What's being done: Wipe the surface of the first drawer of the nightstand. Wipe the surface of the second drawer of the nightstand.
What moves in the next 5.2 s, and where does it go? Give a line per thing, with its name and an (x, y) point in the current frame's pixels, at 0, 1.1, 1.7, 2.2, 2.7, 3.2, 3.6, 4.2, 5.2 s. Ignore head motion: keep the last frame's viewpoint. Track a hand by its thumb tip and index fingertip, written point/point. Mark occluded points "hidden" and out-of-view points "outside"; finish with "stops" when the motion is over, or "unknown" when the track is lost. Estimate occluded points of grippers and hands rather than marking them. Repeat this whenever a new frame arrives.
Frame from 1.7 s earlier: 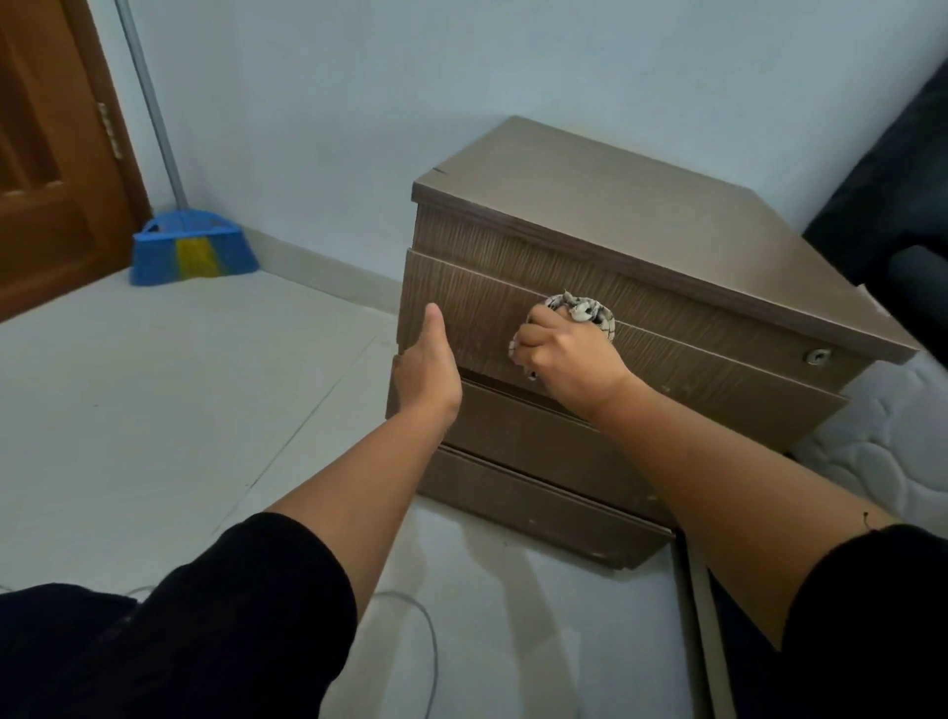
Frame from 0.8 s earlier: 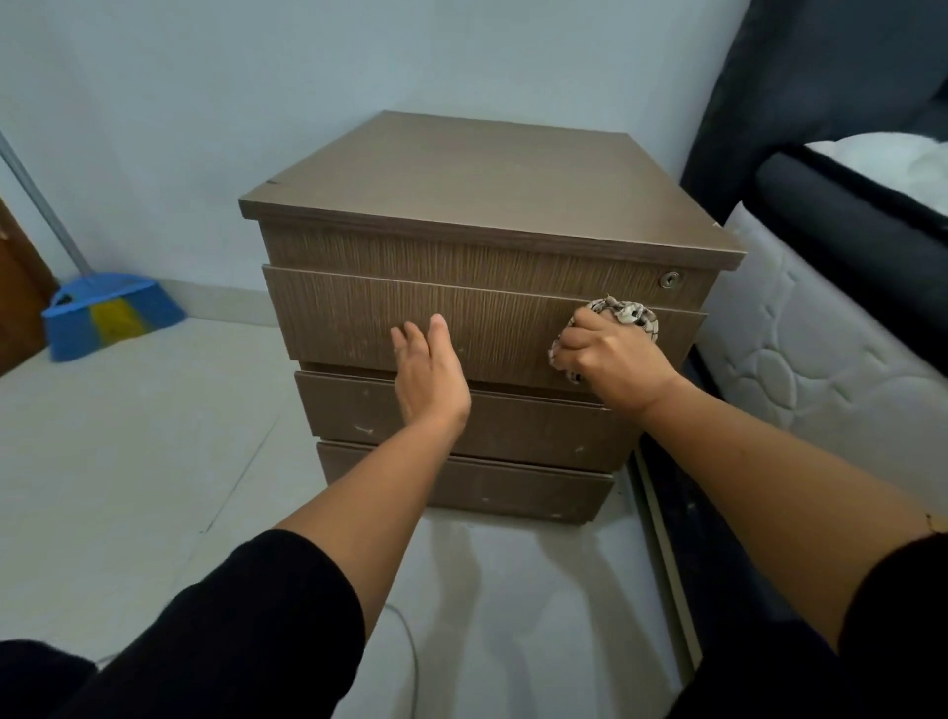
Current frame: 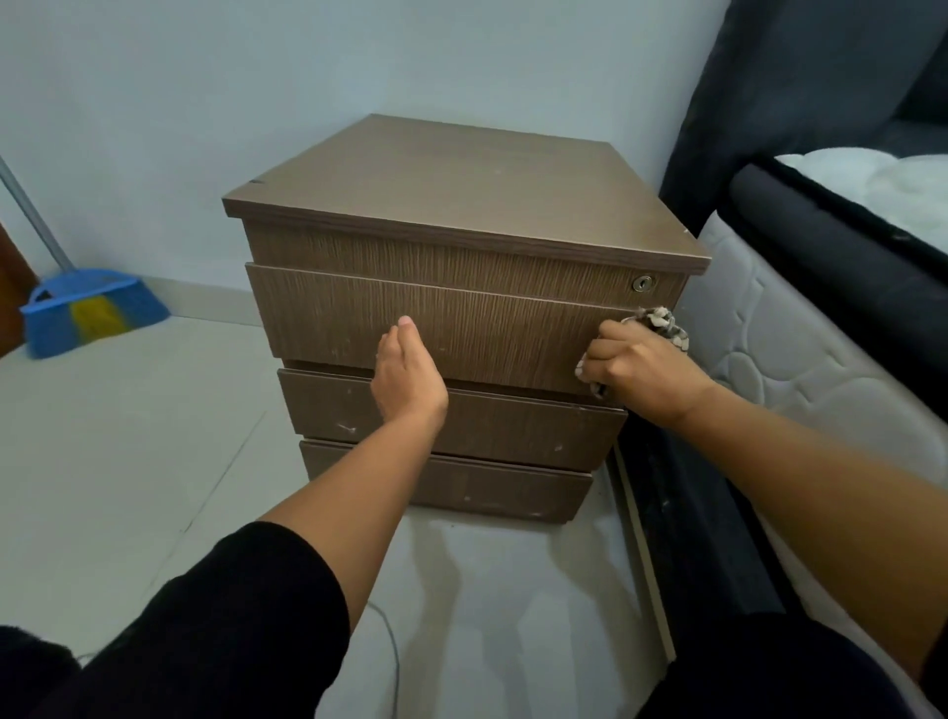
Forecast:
checkered cloth: (643, 335) (323, 314) (359, 335) (447, 343) (558, 358) (625, 376) (651, 392) (489, 435) (498, 450)
brown wood-grain drawer: (453, 422) (453, 422) (453, 422) (453, 422) (453, 422) (453, 422) (453, 422) (451, 420) (441, 447)
left hand: (396, 323)/(399, 325) (222, 328)/(279, 343) (231, 327)/(274, 345) (308, 332)/(326, 351) (422, 337)/(405, 357) (465, 345)/(444, 357) (453, 344)/(444, 360) (387, 383)/(377, 365) (345, 410)/(338, 394)
right hand: (603, 379)/(592, 378) (286, 351)/(301, 357) (331, 370)/(345, 378) (416, 374)/(424, 385) (526, 387)/(522, 395) (590, 401)/(585, 410) (618, 421)/(603, 424) (506, 423)/(468, 384) (478, 434)/(469, 411)

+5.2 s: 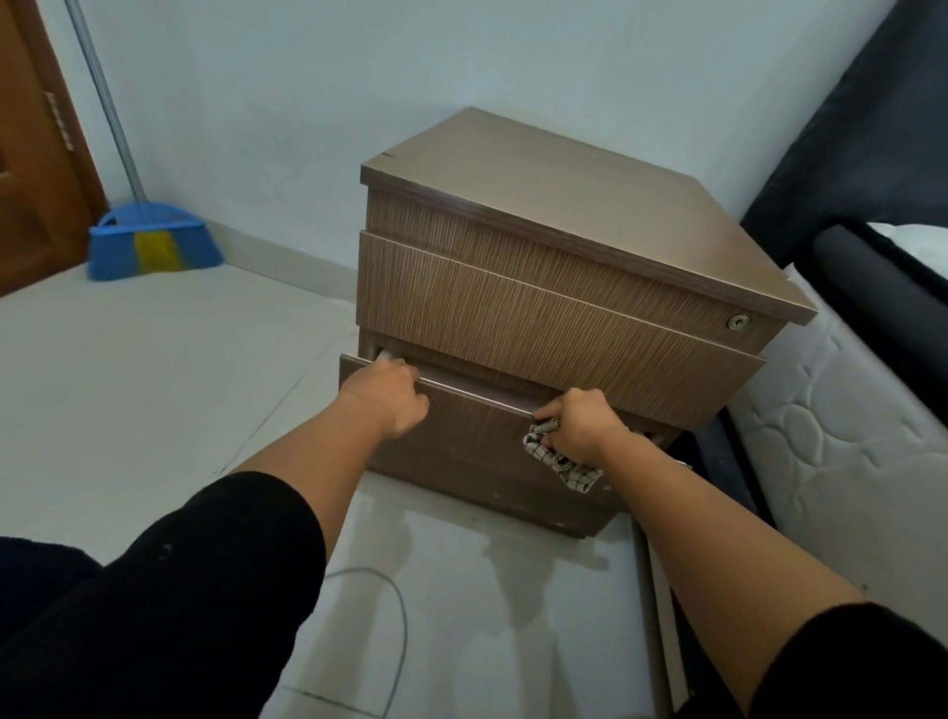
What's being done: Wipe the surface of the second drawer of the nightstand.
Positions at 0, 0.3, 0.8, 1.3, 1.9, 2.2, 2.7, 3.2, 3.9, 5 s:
checkered cloth: (558, 455) (570, 454) (361, 389) (431, 420) (620, 484) (675, 512) (659, 508) (649, 469) (490, 358) (484, 372)
brown wood-grain drawer: (489, 442) (492, 461) (500, 448) (527, 463) (487, 453) (485, 453) (489, 452) (506, 421) (490, 412) (490, 412)
left hand: (423, 388)/(412, 371) (385, 380)/(394, 372) (314, 375)/(330, 370) (363, 372)/(370, 365) (488, 420)/(489, 414) (500, 424)/(486, 423) (509, 435)/(475, 432) (499, 415)/(475, 383) (354, 339)/(359, 366) (356, 356)/(374, 369)
right hand: (543, 437)/(534, 412) (540, 438)/(527, 422) (354, 363)/(335, 362) (420, 396)/(406, 383) (619, 452)/(599, 441) (681, 480)/(657, 462) (699, 480)/(708, 489) (680, 449)/(700, 456) (463, 378)/(452, 378) (452, 403)/(457, 416)

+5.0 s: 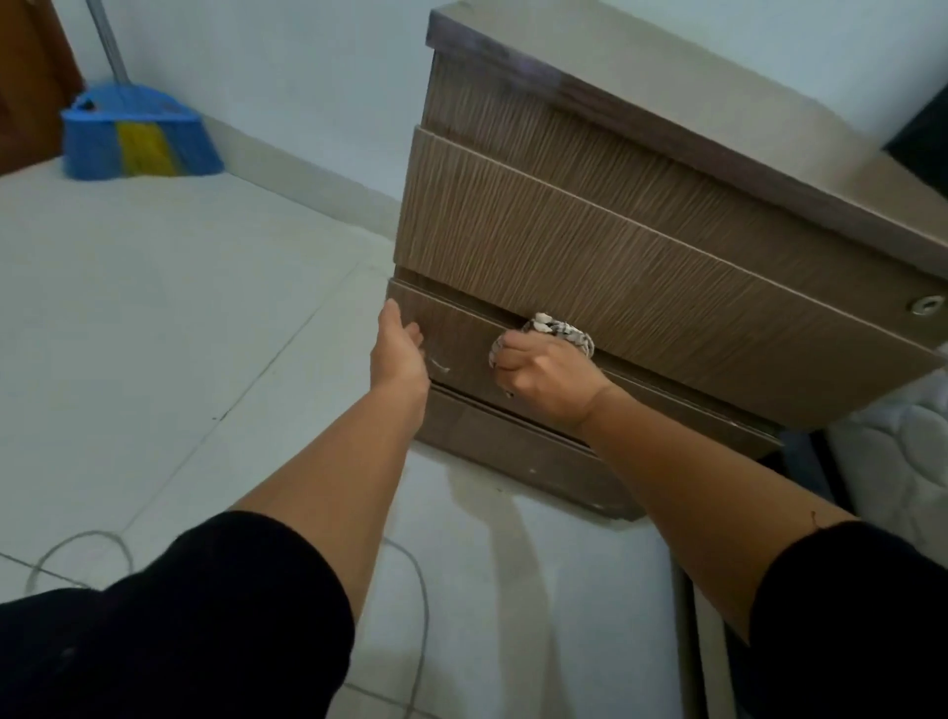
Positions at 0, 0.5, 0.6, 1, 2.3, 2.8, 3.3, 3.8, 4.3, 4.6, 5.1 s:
checkered cloth: (551, 336) (728, 417) (752, 431) (801, 467) (451, 314) (532, 360) (681, 418) (771, 466) (498, 341) (398, 307) (422, 303)
right hand: (509, 372)/(511, 386) (673, 450)/(671, 456) (701, 461)/(698, 466) (749, 497)/(740, 496) (410, 349)/(427, 365) (497, 389)/(498, 398) (636, 451)/(638, 467) (716, 490)/(723, 509) (509, 335)/(501, 339) (415, 310)/(416, 316) (389, 338)/(400, 351)

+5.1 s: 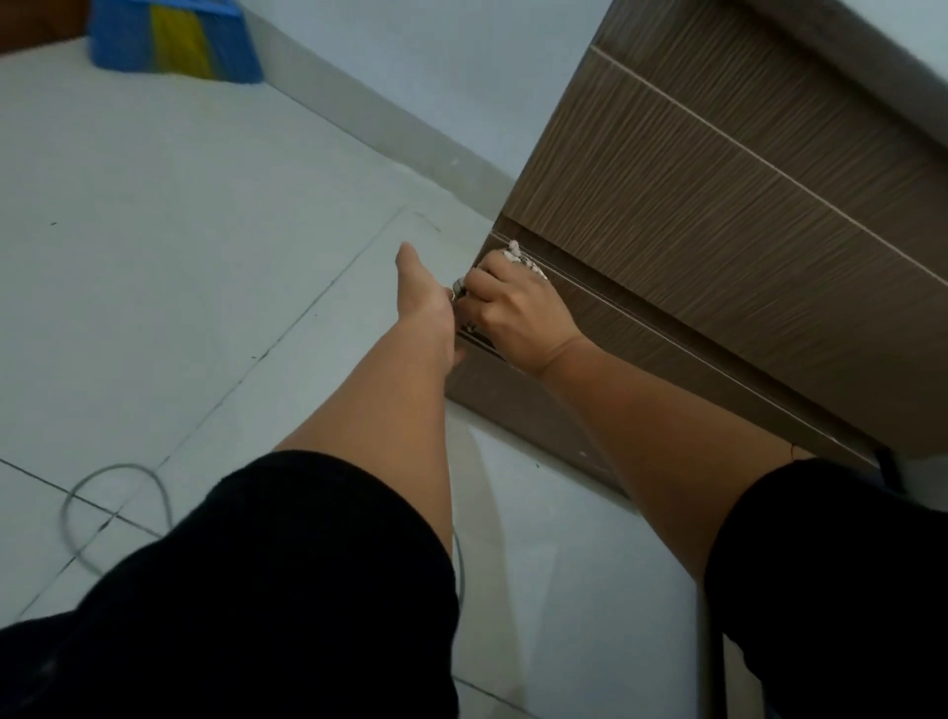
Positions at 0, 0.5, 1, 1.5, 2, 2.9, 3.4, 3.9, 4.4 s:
checkered cloth: (512, 264) (507, 298) (582, 363) (711, 443) (775, 489) (539, 345) (571, 375) (499, 408) (490, 438)
brown wood-grain drawer: (526, 411) (526, 411) (526, 411) (526, 411) (526, 411) (526, 411) (585, 427) (567, 436) (568, 462)
left hand: (416, 244)/(460, 292) (425, 243)/(459, 296) (473, 276)/(485, 327) (535, 320)/(527, 361) (539, 322)/(527, 365) (434, 267)/(449, 307) (444, 274)/(451, 312) (440, 293)/(442, 334) (431, 310)/(419, 347)
right hand: (471, 298)/(480, 314) (475, 326)/(481, 339) (555, 384)/(557, 395) (673, 457)/(672, 463) (738, 514)/(735, 512) (519, 360)/(518, 360) (516, 393)/(517, 378) (508, 377)/(505, 367) (494, 411)/(495, 394)

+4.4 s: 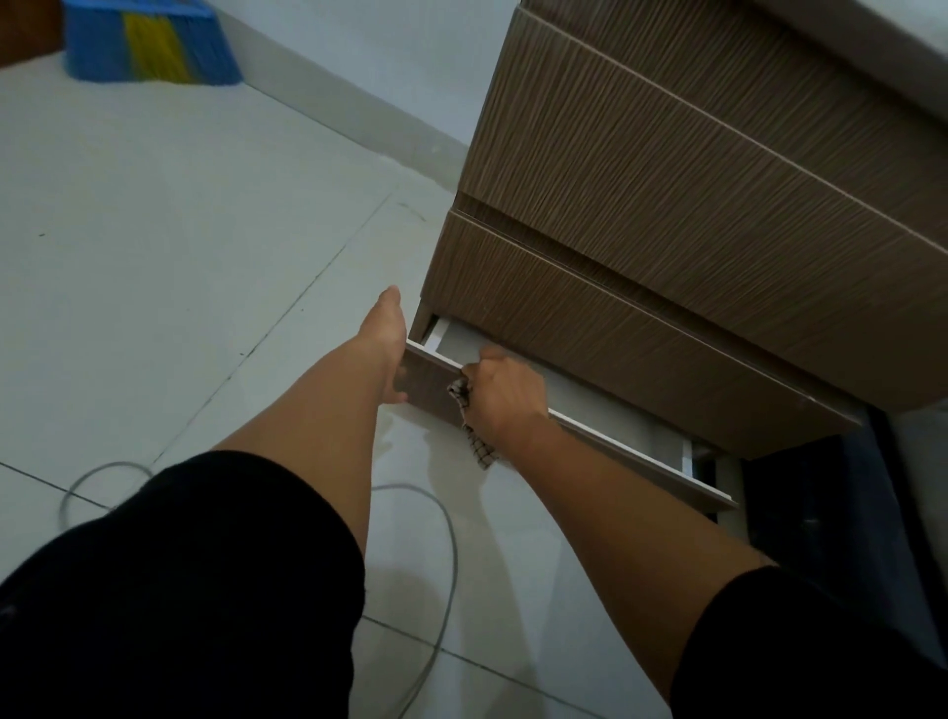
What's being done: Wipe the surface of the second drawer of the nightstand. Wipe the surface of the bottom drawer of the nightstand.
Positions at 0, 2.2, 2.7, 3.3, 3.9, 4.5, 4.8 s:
checkered cloth: (471, 418) (644, 487) (650, 455) (580, 426) (440, 293) (482, 322) (547, 358)
brown wood-grain drawer: (558, 440) (511, 425) (522, 399) (539, 401) (548, 397) stops
left hand: (400, 293)/(396, 332) (585, 396)/(547, 403) (581, 365)/(544, 366) (477, 307)/(463, 329) (363, 327)/(402, 342) (376, 299)/(418, 322) (403, 296)/(420, 319)
right hand: (472, 391)/(475, 375) (678, 494)/(674, 504) (679, 452)/(675, 451) (601, 432)/(594, 414) (413, 336)/(421, 338) (456, 364)/(466, 370) (518, 387)/(526, 399)

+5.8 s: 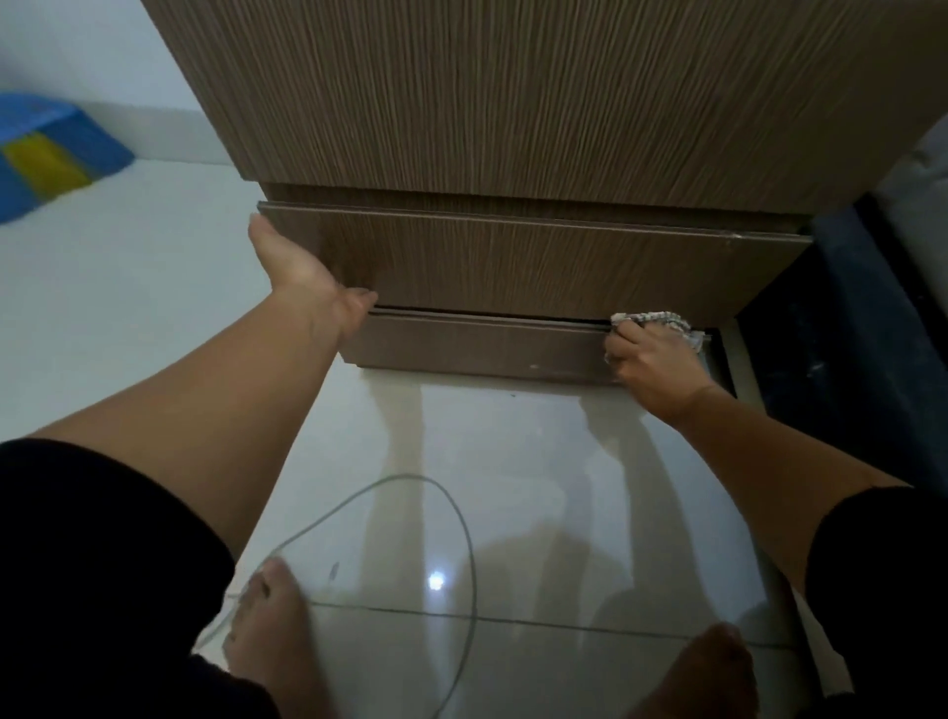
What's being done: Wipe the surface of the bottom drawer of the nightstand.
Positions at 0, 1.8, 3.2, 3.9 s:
checkered cloth: (656, 329) (530, 343) (367, 368) (417, 363)
left hand: (276, 208)/(318, 246) (377, 239)/(388, 264) (335, 255)/(364, 259) (319, 258)/(341, 258)
right hand: (619, 359)/(627, 368) (555, 343)/(553, 343) (381, 367)/(384, 372) (441, 366)/(431, 362)

